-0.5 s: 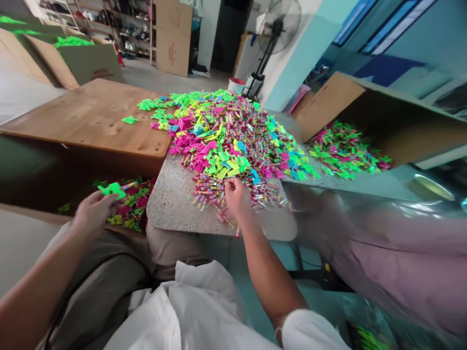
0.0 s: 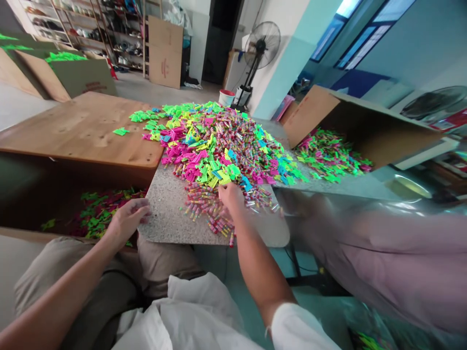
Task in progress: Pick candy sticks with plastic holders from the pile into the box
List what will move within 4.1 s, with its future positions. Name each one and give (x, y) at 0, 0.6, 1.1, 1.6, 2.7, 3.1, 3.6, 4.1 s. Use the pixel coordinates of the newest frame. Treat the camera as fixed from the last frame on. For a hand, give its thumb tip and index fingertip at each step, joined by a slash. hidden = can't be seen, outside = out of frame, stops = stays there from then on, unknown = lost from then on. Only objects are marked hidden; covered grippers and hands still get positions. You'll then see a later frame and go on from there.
yellow plastic holder: (225, 181) (197, 196) (159, 211) (156, 211) (152, 213) stops
wrapped candy stick: hidden hidden hidden (180, 205) (172, 210) (168, 211) stops
left hand: (150, 206)/(150, 203) (177, 207)/(176, 201) (164, 214)/(159, 214) (159, 214)/(157, 211) (155, 213)/(155, 211) (155, 213)/(153, 212) (160, 215)/(160, 215) (161, 215)/(160, 220)
right hand: (221, 186)/(223, 190) (202, 197)/(201, 200) (192, 207)/(194, 210) (185, 210)/(187, 205) (178, 209)/(176, 210) (175, 211)/(173, 209) (174, 217)/(167, 216) (174, 217)/(167, 216)

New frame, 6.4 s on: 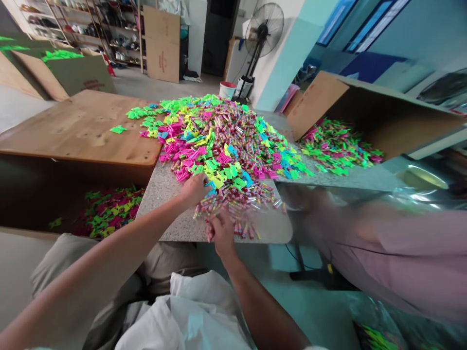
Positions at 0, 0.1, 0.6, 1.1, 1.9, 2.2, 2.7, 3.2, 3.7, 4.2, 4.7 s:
blue plastic holder: (211, 187) (211, 187) (181, 203) (162, 199) (163, 202) (161, 203) (159, 203) (102, 204) hidden hidden hidden
yellow plastic holder: hidden hidden hidden hidden hidden hidden hidden hidden hidden (182, 182) (171, 204)
wrapped candy stick: hidden hidden hidden (175, 206) (173, 210) (171, 211) (169, 211) (116, 194) hidden hidden hidden
left hand: (209, 189)/(206, 185) (206, 187)/(203, 183) (175, 205)/(176, 200) (162, 206)/(165, 206) (164, 209)/(167, 210) (164, 210)/(167, 214) (164, 210)/(167, 214) (125, 197)/(125, 198) (205, 185)/(199, 185) (185, 180)/(181, 182) (174, 206)/(174, 205)
right hand: (212, 217)/(210, 217) (213, 215)/(212, 215) (189, 212)/(190, 208) (176, 211)/(177, 207) (175, 213)/(176, 210) unknown

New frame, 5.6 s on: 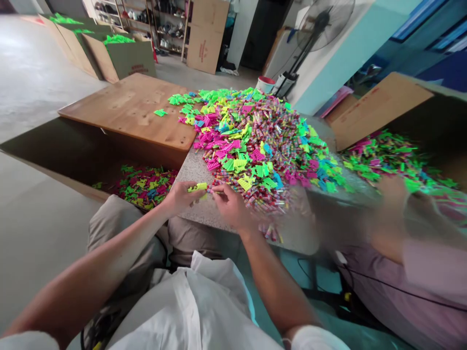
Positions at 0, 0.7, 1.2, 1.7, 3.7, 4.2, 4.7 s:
yellow plastic holder: (198, 188) (193, 196) (191, 196) (188, 198) hidden hidden hidden
wrapped candy stick: (215, 193) (205, 196) (203, 197) (200, 196) hidden hidden hidden
left hand: (209, 191)/(199, 199) (201, 197)/(193, 203) (197, 199)/(191, 202) (194, 199)/(192, 202) unknown
right hand: (214, 195)/(211, 191) (206, 196)/(205, 197) (202, 198)/(201, 199) (202, 197)/(202, 197) (226, 196)/(227, 195) (228, 197)/(229, 194) (244, 193)/(244, 191)

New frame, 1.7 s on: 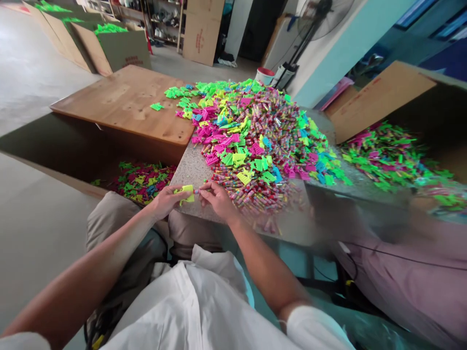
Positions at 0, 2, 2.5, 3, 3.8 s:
yellow plastic holder: (245, 177) (245, 177) hidden hidden (221, 178)
wrapped candy stick: hidden hidden hidden (247, 183) (234, 183)
right hand: (201, 192)/(201, 192) (225, 190)/(226, 189) (227, 192)/(228, 189) (243, 187)/(243, 185) (233, 186)/(232, 186)

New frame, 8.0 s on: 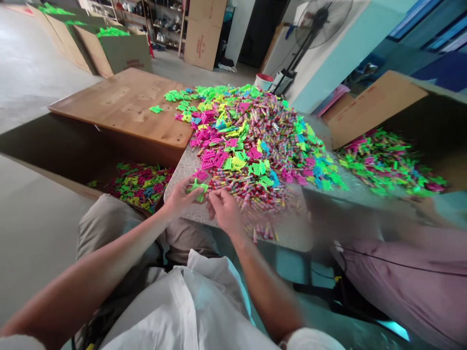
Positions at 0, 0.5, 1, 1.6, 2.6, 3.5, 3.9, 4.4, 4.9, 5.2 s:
pink plastic holder: (201, 176) (201, 176) (203, 177) (198, 182) (196, 183) (190, 189) (187, 190) (187, 188) (186, 190) (185, 191)
wrapped candy stick: hidden hidden hidden (214, 184) (210, 187) (202, 192) (201, 193) stops
left hand: (207, 190)/(203, 187) (161, 169)/(158, 165) (205, 175)/(197, 173) (205, 182)/(203, 183) (203, 183)/(201, 185) (196, 189)/(194, 193) (194, 189)/(192, 190) (194, 188)/(192, 189) (194, 190)/(192, 191) (191, 191)/(191, 190)
right hand: (209, 194)/(208, 199) (219, 189)/(217, 186) (207, 194)/(209, 194) (215, 184)/(214, 183) (210, 189)/(206, 186) (203, 197)/(197, 194) (202, 194)/(199, 193) (200, 196)/(195, 194) (201, 194)/(199, 194) (201, 194)/(199, 193)

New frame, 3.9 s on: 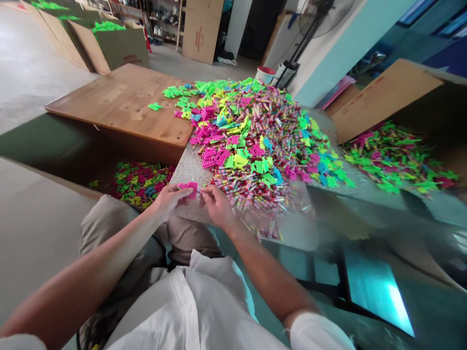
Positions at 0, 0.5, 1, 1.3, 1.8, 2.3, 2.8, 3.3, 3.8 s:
pink plastic holder: hidden hidden hidden hidden hidden hidden (208, 163) (203, 161) (184, 175)
left hand: (195, 189)/(193, 190) (195, 188)/(193, 189) (195, 190)/(194, 191) (192, 190)/(192, 189) (187, 192)/(188, 189) (187, 193)/(189, 190) unknown
right hand: (204, 193)/(200, 193) (202, 196)/(196, 194) (202, 194)/(200, 193) (202, 193)/(200, 192) (196, 196)/(191, 194) (196, 193)/(194, 193) (210, 187)/(209, 184) (219, 185)/(216, 182) (211, 186)/(209, 187)

